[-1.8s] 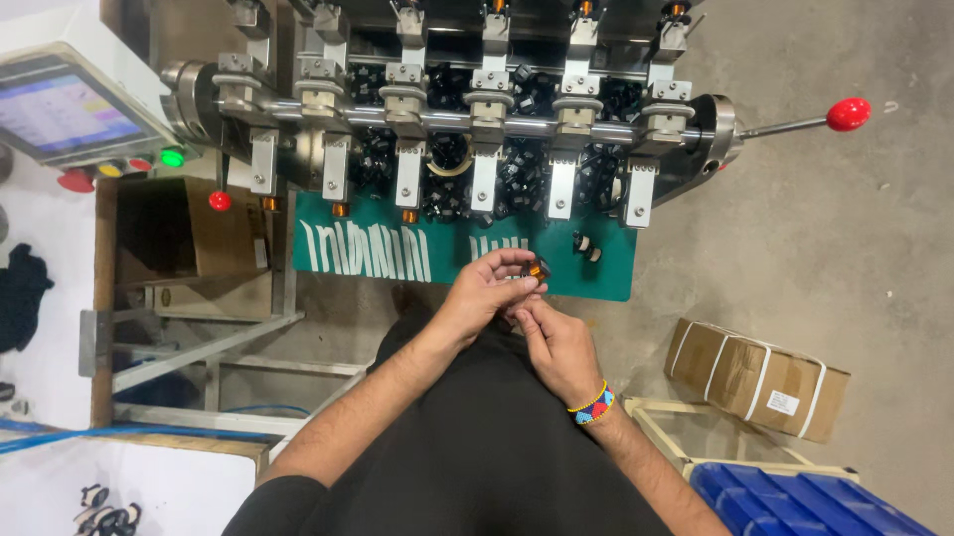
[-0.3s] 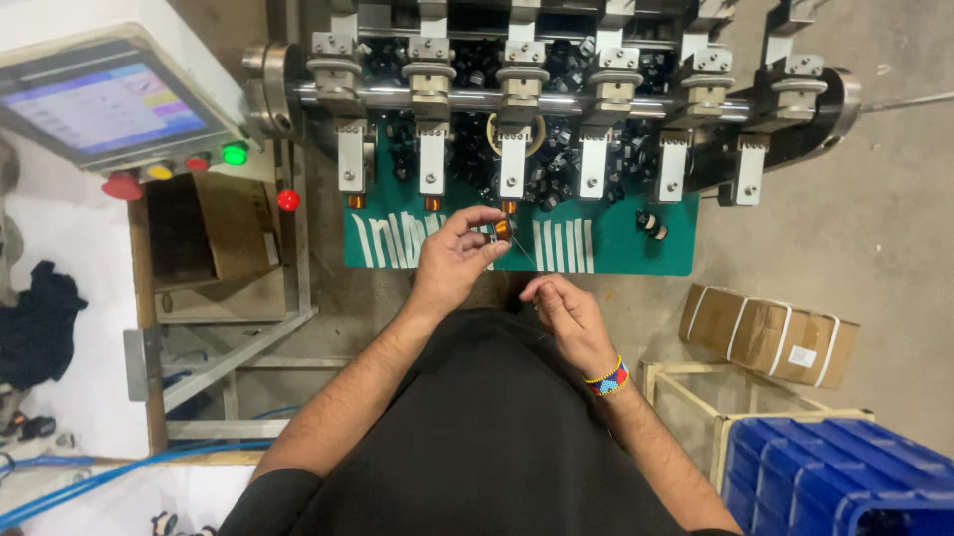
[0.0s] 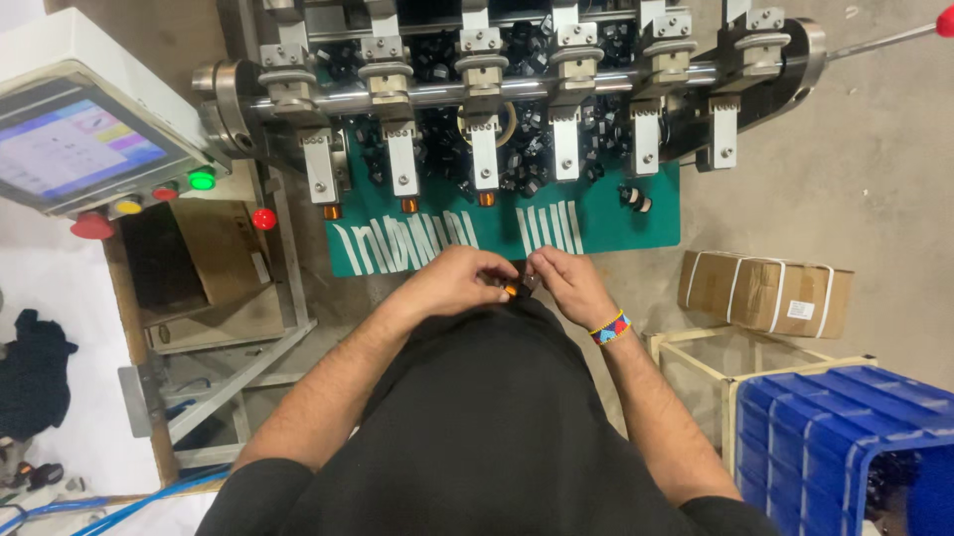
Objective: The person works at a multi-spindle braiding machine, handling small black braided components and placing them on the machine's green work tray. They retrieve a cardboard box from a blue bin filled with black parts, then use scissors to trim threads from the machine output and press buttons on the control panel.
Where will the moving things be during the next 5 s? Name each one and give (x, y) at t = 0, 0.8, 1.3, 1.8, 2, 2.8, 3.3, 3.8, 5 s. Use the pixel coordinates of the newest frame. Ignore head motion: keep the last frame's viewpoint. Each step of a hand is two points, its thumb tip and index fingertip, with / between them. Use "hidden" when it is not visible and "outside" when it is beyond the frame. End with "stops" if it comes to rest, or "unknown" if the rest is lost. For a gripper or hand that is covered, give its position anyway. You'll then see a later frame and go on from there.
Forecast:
black bobbin with copper coil: (511, 289) (522, 245) (531, 255) (543, 251) (510, 243) (536, 262) (592, 260) hidden (623, 203)
black bobbin with copper coil: (486, 198) (486, 198) (486, 198) (486, 198) (486, 198) (486, 198) (486, 198) (486, 198) (526, 287)
white tape strip: (565, 226) (565, 226) (566, 232) (551, 283) (527, 268) (545, 265) hidden hidden hidden
left hand: (502, 290)/(514, 270) (518, 256)/(505, 232) (528, 268)/(514, 244) (533, 268)/(544, 235) (515, 258)/(520, 230) (542, 276)/(546, 233) (585, 244)/(572, 248) (453, 177)/(447, 174) (519, 283)/(529, 261)
right hand: (535, 257)/(530, 272) (574, 212)/(571, 191) (555, 219)/(556, 214) (546, 257)/(550, 229) (538, 286)/(533, 285) (551, 253)/(550, 251) (595, 263)/(593, 245) (575, 227)/(575, 214) (541, 262)/(537, 266)

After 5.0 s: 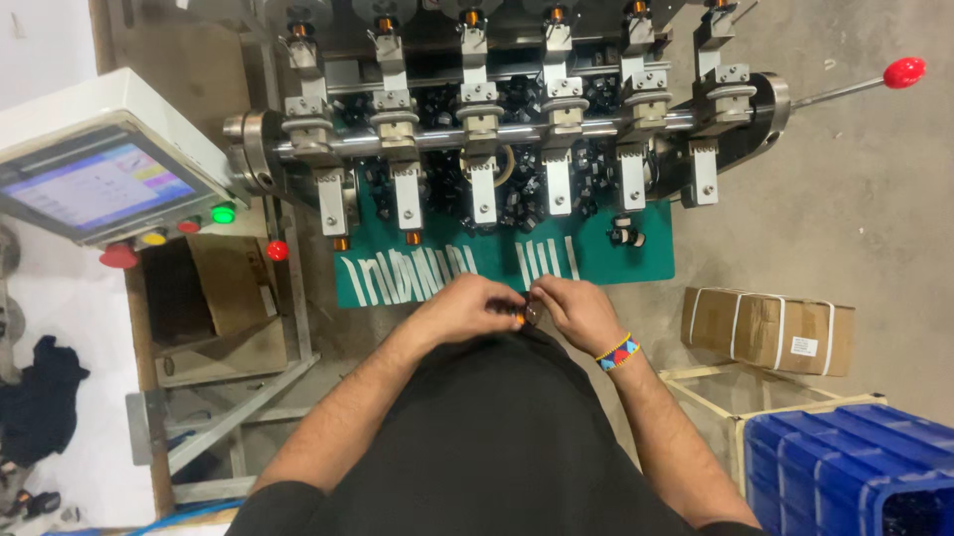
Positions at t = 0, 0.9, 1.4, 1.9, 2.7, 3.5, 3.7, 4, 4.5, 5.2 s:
black bobbin with copper coil: (522, 316) (516, 292) (516, 289) (498, 315) (550, 277) (571, 289) (556, 288) (517, 300) (598, 278) (619, 246)
white tape strip: (553, 259) (555, 267) (532, 314) (505, 313) (553, 277) (578, 290) hidden hidden hidden hidden
left hand: (516, 313)/(526, 293) (515, 307)/(501, 281) (516, 298)/(523, 268) (489, 314)/(505, 307) (559, 286)/(549, 232) (583, 301)/(581, 273) (563, 299)/(548, 284) (520, 287)/(518, 298) (443, 225)/(424, 223) (435, 250)/(440, 255)
right hand: (536, 293)/(533, 297) (542, 266)/(542, 262) (531, 305)/(534, 282) (518, 306)/(519, 296) (580, 261)/(570, 251) (586, 277)/(581, 275) (564, 284)/(561, 278) (524, 303)/(520, 287) (592, 280)/(603, 265) (429, 245)/(418, 239)

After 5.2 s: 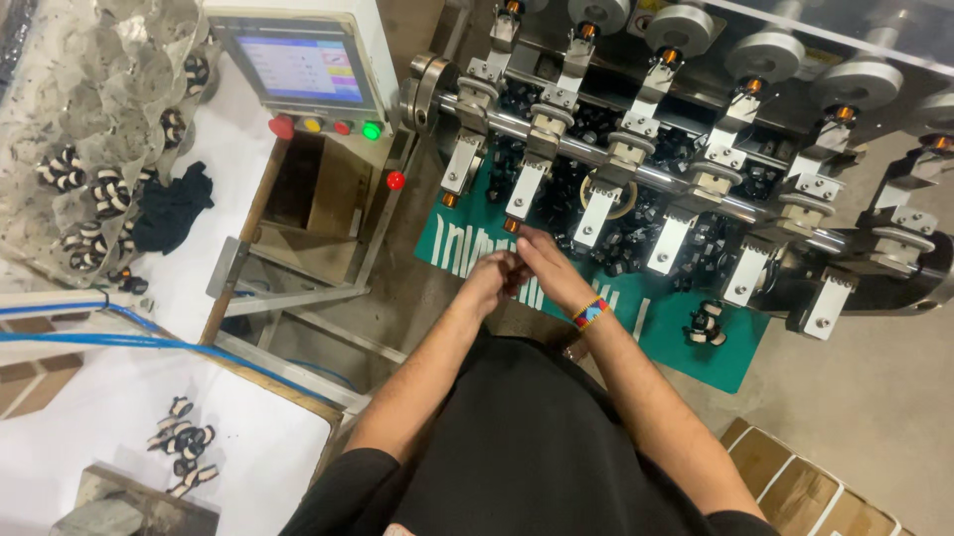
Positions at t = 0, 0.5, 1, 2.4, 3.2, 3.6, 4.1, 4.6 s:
black bobbin with copper coil: (513, 225) (515, 298) (537, 310) (577, 312) (579, 314) (558, 309) (579, 321) (619, 358)
white tape strip: (641, 319) (641, 319) (641, 319) (641, 319) (563, 349) (567, 326) (589, 325) (629, 366)
left hand: (526, 252)/(528, 259) (502, 314)/(524, 287) (530, 305)/(553, 288) (568, 321)/(568, 296) (560, 332)/(590, 313) (557, 317)/(574, 308) (574, 332)/(597, 313) (620, 373)/(635, 343)
right hand: (524, 245)/(516, 235) (544, 288)/(534, 326) (550, 321)/(545, 325) (641, 315)/(655, 290) (580, 327)/(597, 308) (569, 355)/(565, 350) (610, 331)/(611, 314) (638, 353)/(639, 349)

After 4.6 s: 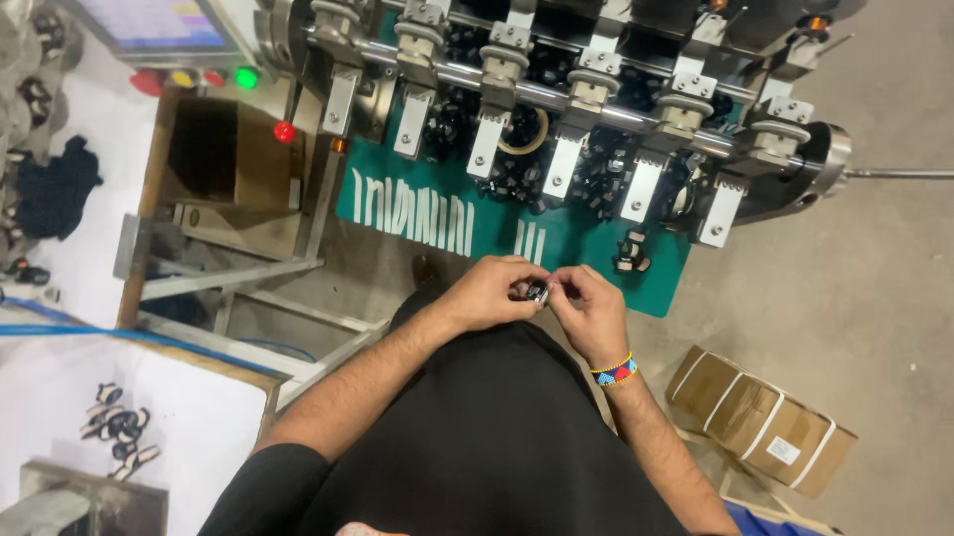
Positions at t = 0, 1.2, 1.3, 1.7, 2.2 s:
black bobbin with copper coil: (535, 290) (601, 242) stops
black bobbin with copper coil: (338, 144) (338, 144) (338, 144) (346, 204) (413, 193)
left hand: (536, 305)/(549, 273) (340, 139)/(346, 138) (357, 155)/(363, 157) (358, 225)/(362, 203) (437, 215)/(460, 198)
right hand: (553, 283)/(555, 280) (485, 216)/(498, 208) (427, 192)/(429, 185) (400, 208)/(390, 240) (468, 248)/(450, 264)

